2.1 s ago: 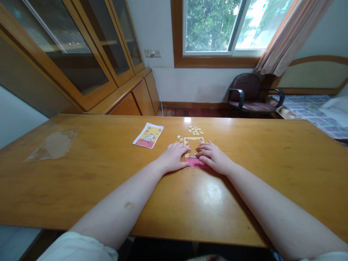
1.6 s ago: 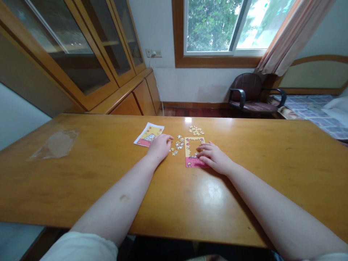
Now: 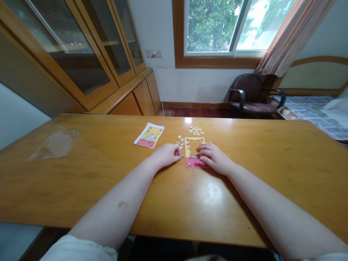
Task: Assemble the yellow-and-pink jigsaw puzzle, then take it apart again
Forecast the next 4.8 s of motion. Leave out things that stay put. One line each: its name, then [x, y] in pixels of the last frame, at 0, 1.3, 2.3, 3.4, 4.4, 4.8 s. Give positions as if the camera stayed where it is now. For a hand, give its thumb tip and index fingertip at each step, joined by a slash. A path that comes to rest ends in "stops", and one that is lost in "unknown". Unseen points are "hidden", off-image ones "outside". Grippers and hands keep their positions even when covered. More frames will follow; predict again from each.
small white-and-yellow jigsaw piece: [182, 157] [191, 154] stops
left hand: [180, 158]/[179, 158] [189, 161]/[188, 155] [190, 160]/[190, 156] [176, 144]/[177, 142] [168, 141]/[172, 140] [174, 143]/[175, 138]

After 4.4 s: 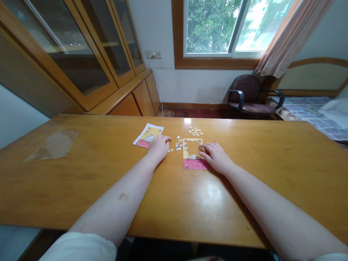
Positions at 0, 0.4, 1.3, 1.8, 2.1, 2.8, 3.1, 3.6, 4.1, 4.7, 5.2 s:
left hand: [167, 142]/[171, 141] [173, 143]/[174, 138] [174, 147]/[181, 143] [172, 144]/[177, 142] [171, 143]/[175, 142] [169, 144]/[172, 143] [170, 145]/[173, 144] [173, 145]/[177, 142] [169, 144]/[174, 140] [168, 143]/[173, 142] [169, 151]/[168, 151]

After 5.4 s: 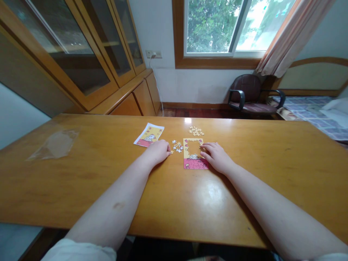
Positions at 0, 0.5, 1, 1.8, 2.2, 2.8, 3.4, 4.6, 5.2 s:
small white-and-yellow jigsaw piece: [171, 152] [179, 155] [192, 154] [197, 156] stops
left hand: [168, 153]/[168, 154] [177, 157]/[177, 157] [190, 160]/[191, 155] [191, 165]/[188, 156] [190, 165]/[188, 156] [189, 163]/[187, 153] [188, 163]/[186, 153] [188, 162]/[186, 152] [168, 146]/[173, 143]
right hand: [201, 152]/[200, 149] [201, 152]/[199, 149] [200, 153]/[199, 148] [199, 160]/[196, 159] [201, 156]/[198, 158] [203, 152]/[200, 157] [205, 148]/[202, 155] [199, 156]/[200, 158] [201, 153]/[200, 155]

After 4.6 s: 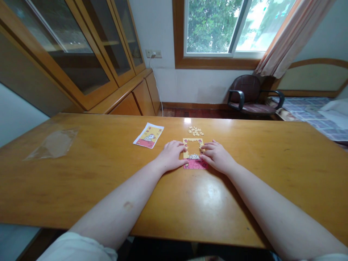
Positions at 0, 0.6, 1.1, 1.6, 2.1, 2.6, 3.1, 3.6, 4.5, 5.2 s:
small white patterned jigsaw piece: hidden [178, 150] [178, 150] [178, 150] [178, 150] [178, 150] [177, 152] [189, 155] [192, 155] [194, 154]
left hand: [188, 162]/[186, 152] [168, 146]/[173, 143] [172, 146]/[176, 145] [175, 149]/[176, 149] [174, 149]/[175, 149] [175, 150]/[175, 151] [176, 152]/[175, 152] [188, 158]/[188, 158] [189, 162]/[186, 154] [189, 162]/[187, 154]
right hand: [200, 156]/[201, 158] [202, 153]/[200, 155] [202, 153]/[200, 156] [202, 152]/[200, 156] [201, 153]/[200, 156] [201, 153]/[200, 156] [202, 152]/[201, 156] [201, 153]/[200, 156] [195, 168]/[190, 158] [198, 162]/[194, 157]

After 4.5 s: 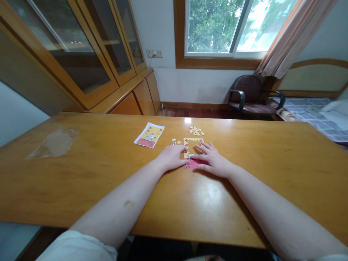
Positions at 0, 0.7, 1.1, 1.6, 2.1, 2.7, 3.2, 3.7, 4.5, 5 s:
small mostly yellow jigsaw piece: hidden hidden hidden hidden hidden hidden [177, 148] [177, 150] [177, 154] [187, 153]
left hand: [189, 162]/[187, 154] [189, 162]/[187, 154] [189, 162]/[187, 154] [189, 161]/[187, 154] [178, 145]/[179, 143] [178, 147]/[177, 144] [175, 147]/[177, 147] [177, 149]/[176, 148] [178, 154]/[179, 153] [186, 155]/[187, 156]
right hand: [196, 168]/[190, 157] [198, 161]/[194, 157] [198, 160]/[195, 155] [198, 162]/[194, 154] [199, 159]/[196, 154] stops

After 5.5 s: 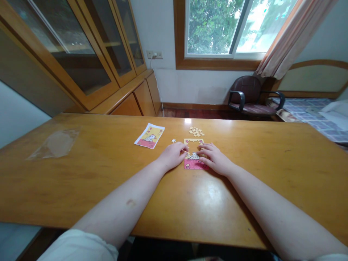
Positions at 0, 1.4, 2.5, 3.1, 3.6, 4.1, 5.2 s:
left hand: [186, 154]/[187, 153] [184, 156]/[190, 157] [186, 158]/[192, 156] [186, 158]/[192, 157] [186, 157]/[191, 158] [178, 146]/[180, 146] [171, 144]/[175, 141]
right hand: [199, 159]/[196, 155] [198, 159]/[196, 155] [198, 159]/[195, 155] [203, 150]/[202, 151] [202, 152]/[200, 153] stops

